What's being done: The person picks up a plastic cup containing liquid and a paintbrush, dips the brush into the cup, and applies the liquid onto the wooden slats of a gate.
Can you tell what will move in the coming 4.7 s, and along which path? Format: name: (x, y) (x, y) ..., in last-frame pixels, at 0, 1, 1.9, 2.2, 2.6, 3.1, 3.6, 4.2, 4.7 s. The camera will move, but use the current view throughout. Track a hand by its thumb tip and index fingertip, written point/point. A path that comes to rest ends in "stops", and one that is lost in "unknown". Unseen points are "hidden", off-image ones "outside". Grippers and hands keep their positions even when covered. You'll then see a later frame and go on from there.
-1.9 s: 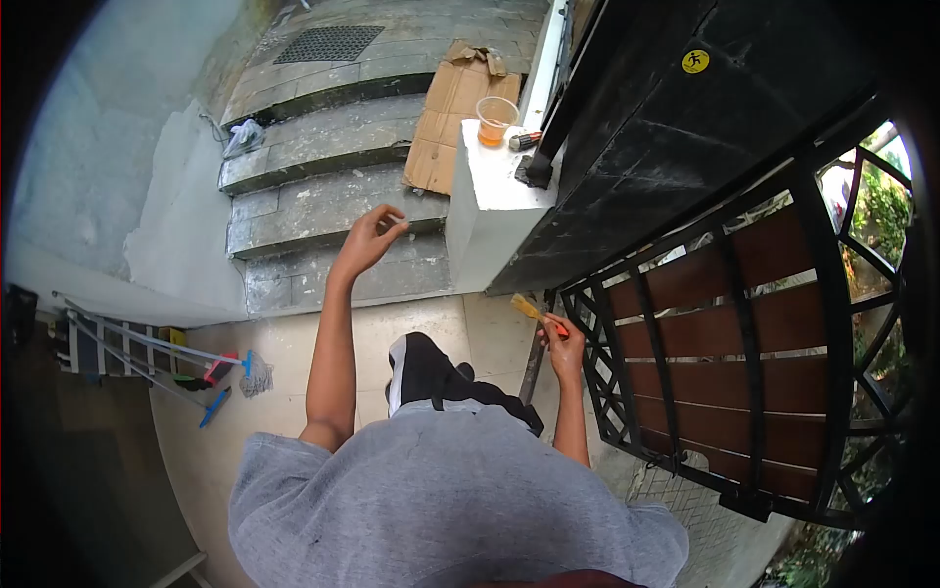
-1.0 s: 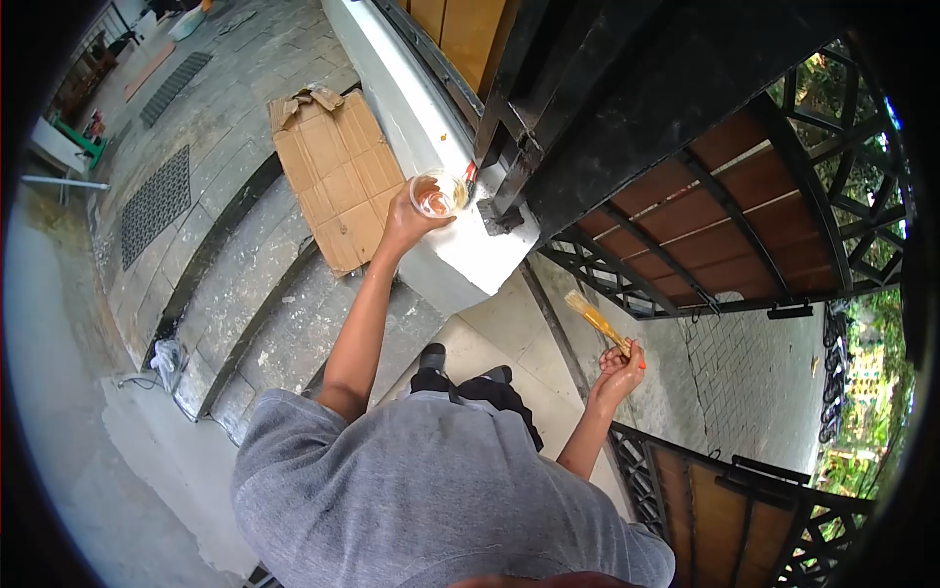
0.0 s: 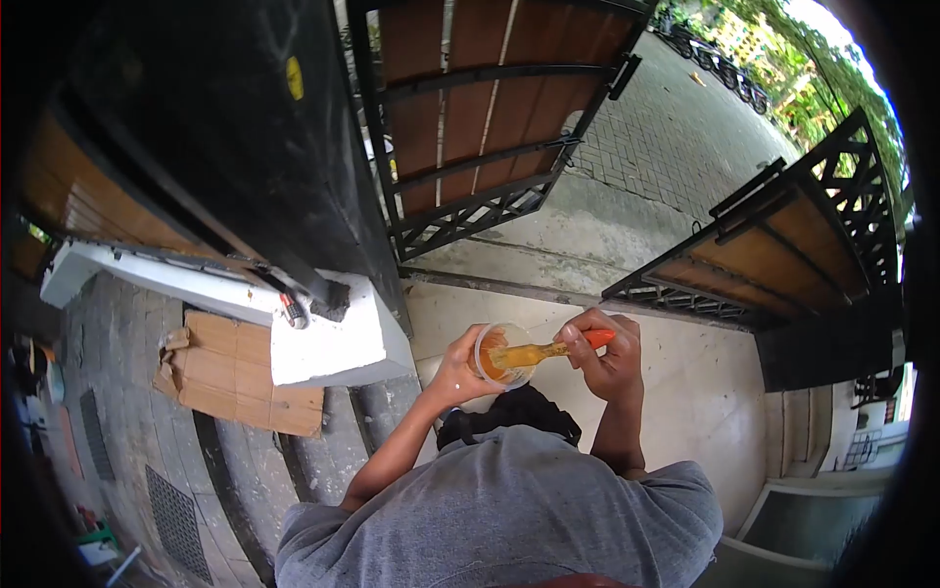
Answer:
clear plastic cup: (504, 356) (707, 292) (628, 131) (623, 109) (626, 84) (598, 74) (577, 81) (587, 97) (588, 98)
paintbrush with orange-tipped handle: (551, 348) (730, 298) (658, 139) (638, 131) (640, 96) (624, 86) (599, 109) (591, 101) (593, 99)
left hand: (509, 385)/(500, 333) (689, 319)/(687, 284) (626, 160)/(616, 135) (621, 135)/(608, 111) (624, 107)/(608, 87) (596, 98)/(581, 76) (573, 107)/(562, 87) (578, 123)/(573, 103) (579, 123)/(575, 103)
right hand: (560, 331)/(564, 340) (732, 290)/(731, 295) (676, 134)/(668, 142) (659, 132)/(652, 134) (659, 102)/(647, 99) (641, 94)/(634, 91) (607, 113)/(603, 114) (597, 107)/(594, 109) (596, 101)/(593, 103)

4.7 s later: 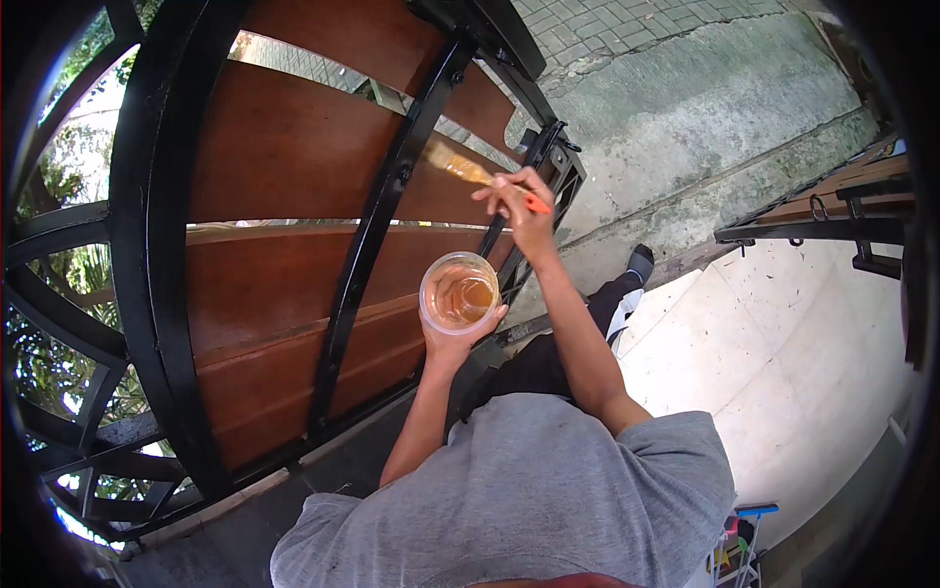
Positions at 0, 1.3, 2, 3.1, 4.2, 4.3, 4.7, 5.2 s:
clear plastic cup: (460, 294) (469, 308) (474, 313) (464, 324) (453, 322) (452, 321) (457, 317) (457, 314)
paintbrush with orange-tipped handle: (489, 179) (544, 195) (517, 220) (504, 234) (515, 201) (531, 199) (502, 195) (529, 201)
left hand: (499, 312)/(461, 270) (511, 326)/(477, 279) (513, 331)/(482, 284) (504, 341)/(468, 296) (491, 336)/(453, 294) (489, 336)/(452, 294) (495, 333)/(461, 289) (496, 331)/(462, 285)
right hand: (499, 180)/(500, 186) (545, 190)/(543, 197) (516, 216)/(519, 219) (506, 233)/(507, 238) (524, 200)/(524, 208) (535, 197)/(534, 205) (514, 196)/(512, 205) (534, 197)/(532, 205)

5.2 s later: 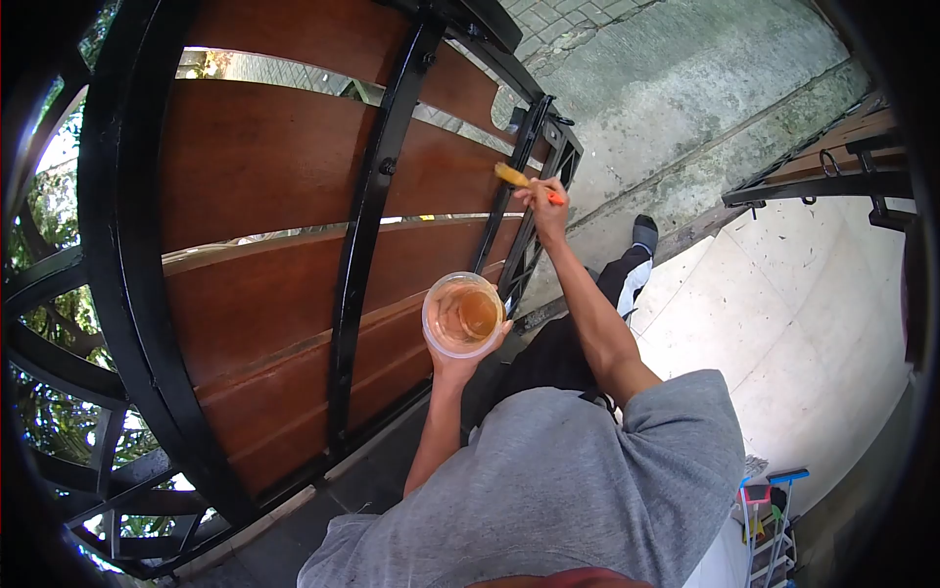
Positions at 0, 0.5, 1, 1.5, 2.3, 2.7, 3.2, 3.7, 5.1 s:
clear plastic cup: (464, 315) (462, 312) (441, 315) (453, 316) (455, 310) (460, 308) (454, 312) (451, 316) (467, 316)
paintbrush with orange-tipped handle: (529, 184) (518, 177) (488, 178) (479, 162) (518, 186) (479, 163) (513, 173) (522, 165) (436, 340)
left hand: (508, 328)/(466, 283) (507, 326)/(464, 282) (493, 321)/(441, 285) (502, 324)/(455, 284) (503, 318)/(454, 279) (506, 321)/(459, 280) (500, 321)/(451, 282) (498, 324)/(450, 285) (506, 323)/(447, 290)
right hand: (534, 180)/(533, 188) (525, 173)/(525, 181) (499, 178)/(502, 186) (495, 161)/(498, 173) (525, 182)/(527, 189) (492, 160)/(494, 172) (515, 166)/(516, 173) (533, 160)/(533, 169) (428, 346)/(438, 330)

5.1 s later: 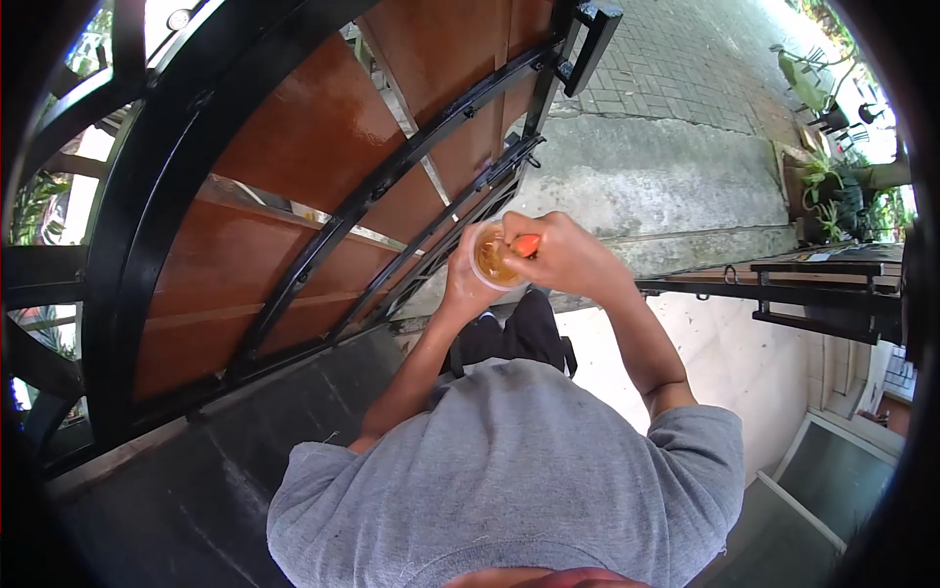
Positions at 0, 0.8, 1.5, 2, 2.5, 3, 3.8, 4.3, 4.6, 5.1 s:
clear plastic cup: (499, 256) (495, 228) (533, 196) (521, 212) (463, 259) (409, 295) (417, 311) (411, 309) (422, 308) (422, 302)
paintbrush with orange-tipped handle: (514, 251) (535, 226) (594, 189) (627, 175) (500, 152) (500, 166) (506, 201) (498, 205) (507, 180) (510, 185)
left hand: (527, 272)/(496, 228) (516, 243)/(483, 202) (565, 217)/(527, 171) (553, 218)/(510, 192) (496, 264)/(454, 239) (442, 303)/(406, 275) (450, 321)/(413, 291) (443, 322)/(411, 289) (449, 321)/(422, 288) (452, 316)/(424, 284)
right hand: (503, 254)/(518, 245) (520, 213)/(531, 224) (590, 198)/(596, 190) (643, 170)/(646, 179) (515, 153)/(517, 163) (515, 165)/(511, 178) (510, 193)/(507, 203) (508, 201)/(504, 209) (518, 179)/(513, 188) (519, 182)/(515, 191)

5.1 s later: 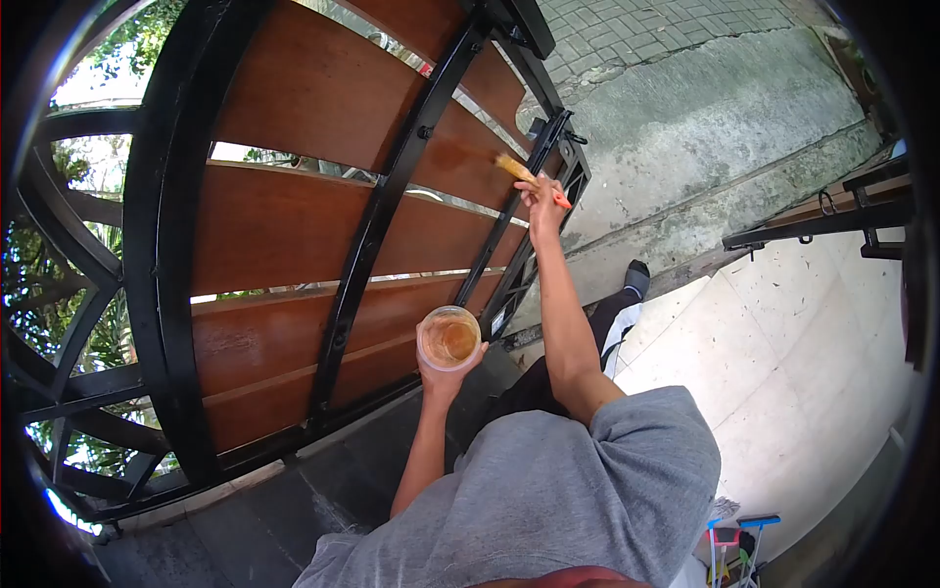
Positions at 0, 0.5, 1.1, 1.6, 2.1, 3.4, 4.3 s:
clear plastic cup: (449, 338) (449, 335) (455, 332) (449, 332) (437, 329) (425, 332) (444, 291)
paintbrush with orange-tipped handle: (533, 181) (537, 199) (535, 207) (519, 209) (514, 209) (537, 201) (522, 185)
left hand: (487, 346)/(449, 320) (483, 343)/(447, 317) (492, 342)/(454, 314) (486, 340)/(449, 313) (474, 340)/(435, 310) (459, 339)/(422, 314) (481, 295)/(438, 272)
right hand: (541, 174)/(542, 185) (545, 190)/(544, 198) (544, 200)/(543, 208) (522, 197)/(523, 208) (515, 202)/(516, 212) (541, 190)/(540, 194) (523, 175)/(527, 184)

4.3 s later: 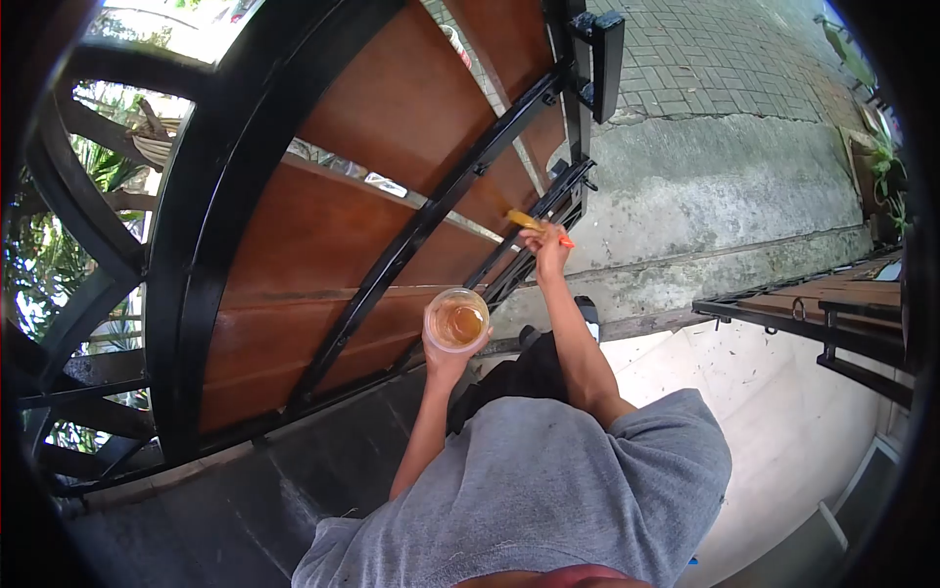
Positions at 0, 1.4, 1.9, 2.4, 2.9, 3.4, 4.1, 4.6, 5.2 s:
clear plastic cup: (458, 320) (399, 391) (396, 424) (408, 457) (431, 471) (426, 449) (427, 432) (413, 450) (403, 461)
paintbrush with orange-tipped handle: (540, 229) (530, 249) (507, 242) (407, 491) (405, 497) (461, 432) (466, 410) (453, 433) (436, 459)
left hand: (491, 331)/(456, 302) (433, 383)/(391, 376) (426, 419)/(387, 415) (430, 460)/(390, 448) (450, 477)/(413, 459) (446, 455)/(408, 437) (449, 438)/(410, 420) (436, 456)/(397, 439) (422, 467)/(387, 454)
right hand: (544, 220)/(545, 229) (531, 239)/(535, 248) (517, 235)/(520, 242) (398, 487)/(413, 486) (393, 494)/(404, 489) (465, 421)/(470, 425) (471, 399)/(478, 401) (452, 421)/(465, 428) (429, 448)/(444, 455)

